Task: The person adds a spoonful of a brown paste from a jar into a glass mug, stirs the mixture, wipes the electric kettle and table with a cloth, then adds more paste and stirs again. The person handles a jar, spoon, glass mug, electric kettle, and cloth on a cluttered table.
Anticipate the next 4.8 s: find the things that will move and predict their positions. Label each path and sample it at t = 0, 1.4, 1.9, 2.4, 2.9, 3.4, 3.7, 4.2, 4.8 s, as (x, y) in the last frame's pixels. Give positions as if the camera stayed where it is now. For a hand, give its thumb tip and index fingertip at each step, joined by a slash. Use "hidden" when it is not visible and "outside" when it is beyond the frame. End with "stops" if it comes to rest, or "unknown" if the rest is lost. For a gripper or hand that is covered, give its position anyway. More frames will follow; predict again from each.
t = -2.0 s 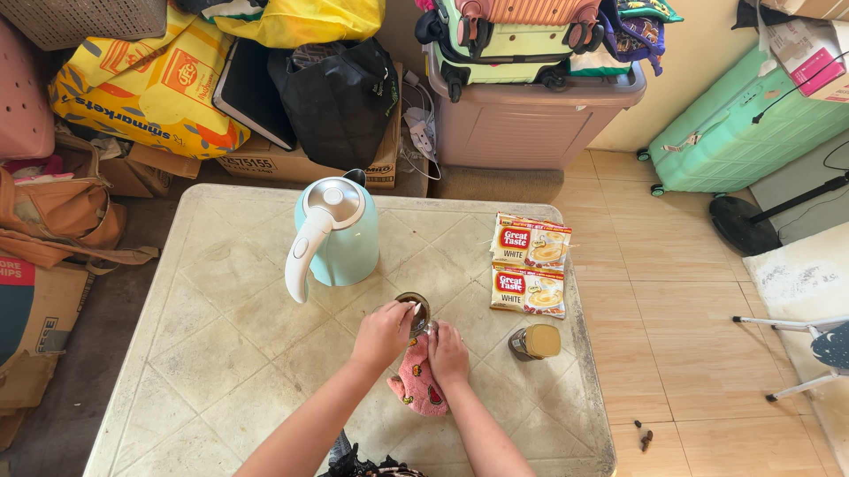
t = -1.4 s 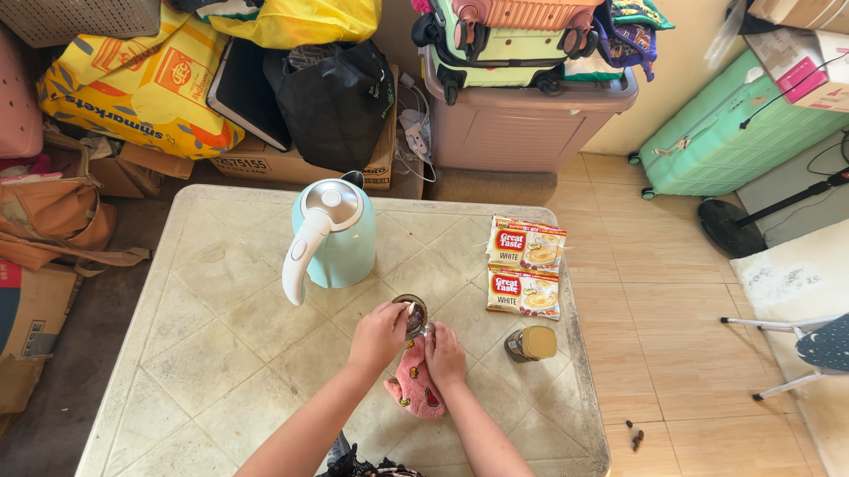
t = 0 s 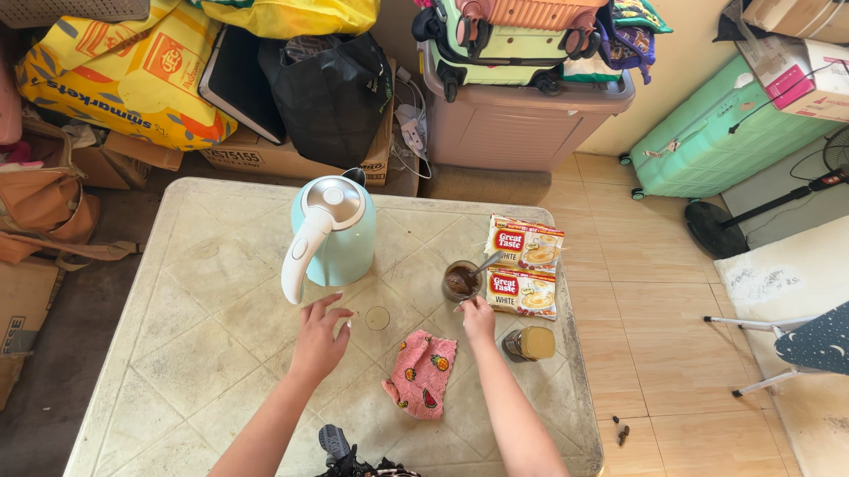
light blue electric kettle: (333, 232) (305, 234) (192, 229) (175, 219) (177, 211) (178, 212) (186, 211) (189, 234) (276, 288)
pink fruit-print cloth: (421, 375) (398, 320) (194, 304) (385, 269) (256, 203) (377, 231) (238, 265) (341, 325) (170, 269)
left hand: (348, 329)/(352, 315) (288, 274)/(285, 262) (175, 273)/(169, 275) (160, 268)/(154, 269) (162, 266)/(150, 274) (165, 266)/(153, 272) (174, 263)/(162, 269) (189, 282)/(185, 271) (257, 318)/(268, 304)
right hand: (465, 301)/(460, 307) (390, 329)/(410, 308) (217, 331)/(220, 299) (387, 273)/(405, 253) (268, 229)/(272, 209) (381, 244)/(394, 222) (268, 284)/(268, 261) (348, 336)/(356, 310) (233, 307)/(241, 267)

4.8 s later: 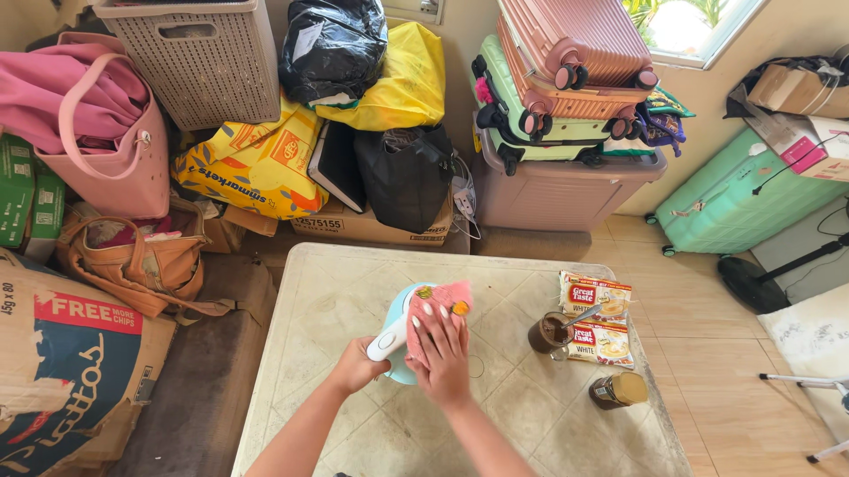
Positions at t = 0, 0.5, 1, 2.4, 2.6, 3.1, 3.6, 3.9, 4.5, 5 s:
light blue electric kettle: (405, 338) (414, 342) (409, 350) (395, 337) (400, 335) (378, 360) (375, 359) (369, 358) (374, 347) (364, 342)
pink fruit-print cloth: (438, 314) (413, 306) (414, 296) (445, 349) (433, 367) (393, 316) (417, 329) (390, 314) (418, 372) (406, 344)
left hand: (388, 366)/(394, 352) (386, 367)/(392, 355) (387, 365)/(390, 354) (355, 298)/(368, 298) (378, 279)/(380, 291) (353, 313)/(364, 318) (345, 321)/(359, 317) (336, 317)/(347, 317) (335, 310)/(344, 310) (328, 306)/(337, 308)
right hand: (407, 351)/(415, 317) (401, 279)/(406, 285) (414, 328)/(403, 307) (456, 319)/(443, 314) (454, 334)/(442, 318) (390, 330)/(385, 317) (416, 305)/(394, 308) (396, 314)/(384, 312) (412, 394)/(409, 365) (415, 328)/(406, 310)

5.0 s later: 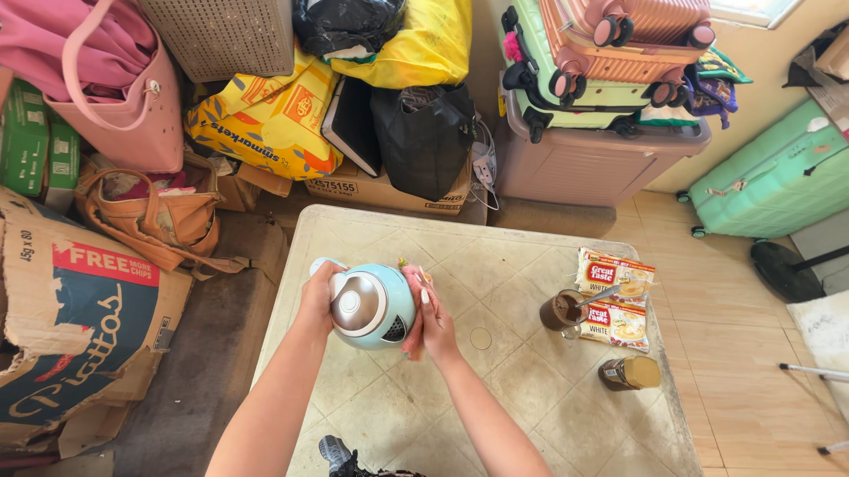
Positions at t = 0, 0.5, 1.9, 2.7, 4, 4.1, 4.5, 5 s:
light blue electric kettle: (371, 306) (376, 309) (393, 293) (406, 295) (404, 274) (405, 270) (406, 260) (409, 261)
pink fruit-print cloth: (414, 311) (418, 307) (462, 349) (456, 341) (434, 306) (433, 306) (420, 257) (429, 313)
left hand: (337, 267)/(347, 270) (343, 265)/(354, 267) (358, 258)/(358, 261) (367, 291)/(375, 258) (366, 260)/(372, 256) (367, 256)/(371, 255) (370, 253)/(371, 253) (374, 252)/(378, 253)
right hand: (423, 295)/(416, 276) (415, 330)/(405, 311) (482, 336)/(470, 316) (480, 327)/(465, 309) (451, 266)/(441, 267) (442, 298)/(448, 273) (394, 290)/(394, 261) (408, 343)/(409, 315)

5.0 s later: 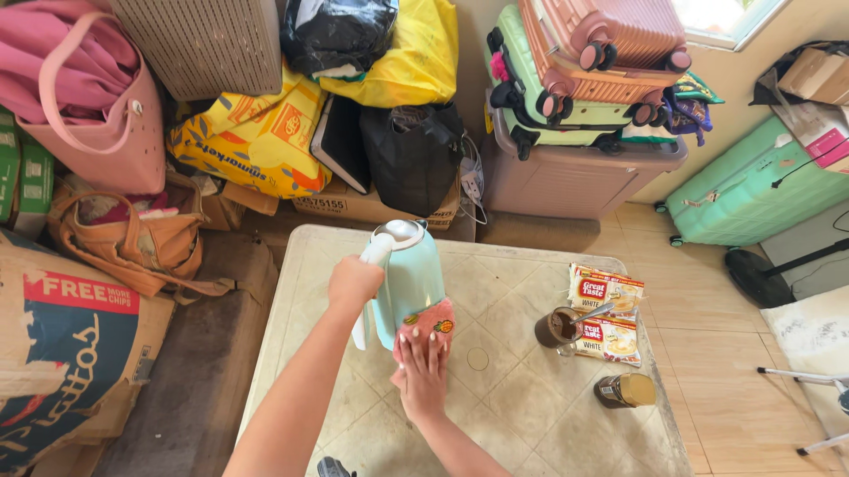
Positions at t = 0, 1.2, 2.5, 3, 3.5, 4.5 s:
light blue electric kettle: (405, 282) (403, 302) (404, 294) (404, 296) (399, 274) (412, 315)
pink fruit-print cloth: (426, 334) (411, 255) (440, 287) (437, 329) (409, 316) (526, 379)
left hand: (370, 275)/(373, 274) (392, 274)/(380, 275) (361, 282)/(367, 276) (364, 277)/(368, 272) (349, 276)/(350, 275) (376, 325)/(375, 297)
right hand: (405, 365)/(405, 336) (398, 234)/(400, 234) (443, 247)/(431, 243) (452, 297)/(441, 291) (381, 341)/(375, 320) (517, 388)/(525, 370)

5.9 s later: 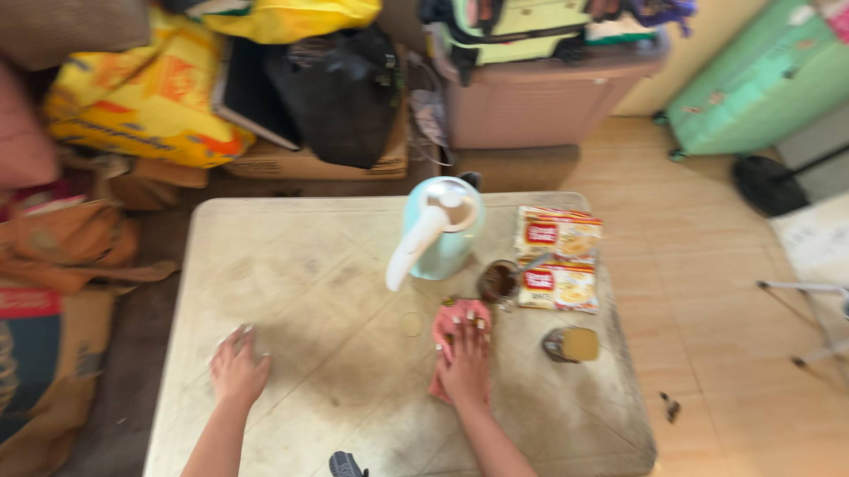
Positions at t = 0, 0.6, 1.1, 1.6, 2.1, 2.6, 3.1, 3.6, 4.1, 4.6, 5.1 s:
pink fruit-print cloth: (460, 344) (413, 341) (232, 305) (366, 226) (209, 277) (362, 300) (267, 401) (468, 386) (474, 395) (434, 384) (347, 354)
glass mug: (499, 282) (499, 282) (499, 282) (499, 282) (499, 282) (499, 282) (499, 282) (499, 282) (494, 280) (496, 290) (450, 317)
metal spoon: (529, 266) (529, 266) (529, 266) (529, 266) (529, 266) (529, 266) (529, 266) (529, 266) (523, 262) (523, 294) (480, 320)
left hand: (270, 357)/(251, 326) (220, 370)/(210, 339) (216, 365)/(205, 333) (215, 361)/(201, 332) (210, 363)/(201, 333) (201, 364)/(194, 334) (218, 376)/(201, 340) (265, 358)/(238, 331) (446, 384)/(454, 366) (422, 414)/(432, 385) (376, 364)/(372, 348)
right hand: (442, 350)/(458, 319) (395, 333)/(402, 310) (218, 312)/(216, 288) (356, 225)/(368, 208) (198, 291)/(192, 272) (352, 307)/(362, 287) (253, 429)/(245, 400) (456, 390)/(472, 361) (498, 305)/(511, 293) (482, 309)/(488, 307) (433, 340)/(435, 336)

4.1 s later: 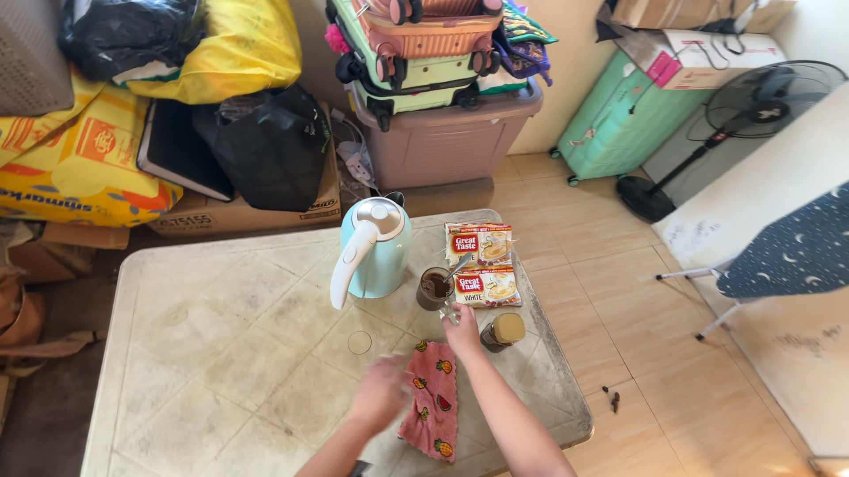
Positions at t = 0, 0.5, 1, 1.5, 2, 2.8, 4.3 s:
pink fruit-print cloth: (430, 399) (390, 392) (302, 375) (296, 380) stops
glass mug: (435, 289) (438, 298) (399, 328) (388, 337) stops
metal spoon: (456, 268) (461, 297) (426, 326) (417, 339) stops
glass jar of brown paste: (499, 334) (499, 334) (499, 334) (499, 334) (495, 333) (443, 350) (421, 313)
gold jar lid: (509, 327) (509, 327) (509, 327) (509, 327) (500, 327) hidden (344, 344)
left hand: (402, 392)/(408, 375) (383, 426)/(389, 397) (332, 384)/(327, 370) (365, 352)/(360, 347) (387, 339)/(378, 344) (456, 351)/(445, 326) (354, 354)/(332, 333)
right hand: (442, 313)/(453, 301) (429, 320)/(434, 318) (386, 355)/(388, 352) (478, 339)/(504, 316) (477, 334)/(521, 316) (429, 359)/(446, 332) (426, 333)/(419, 294)

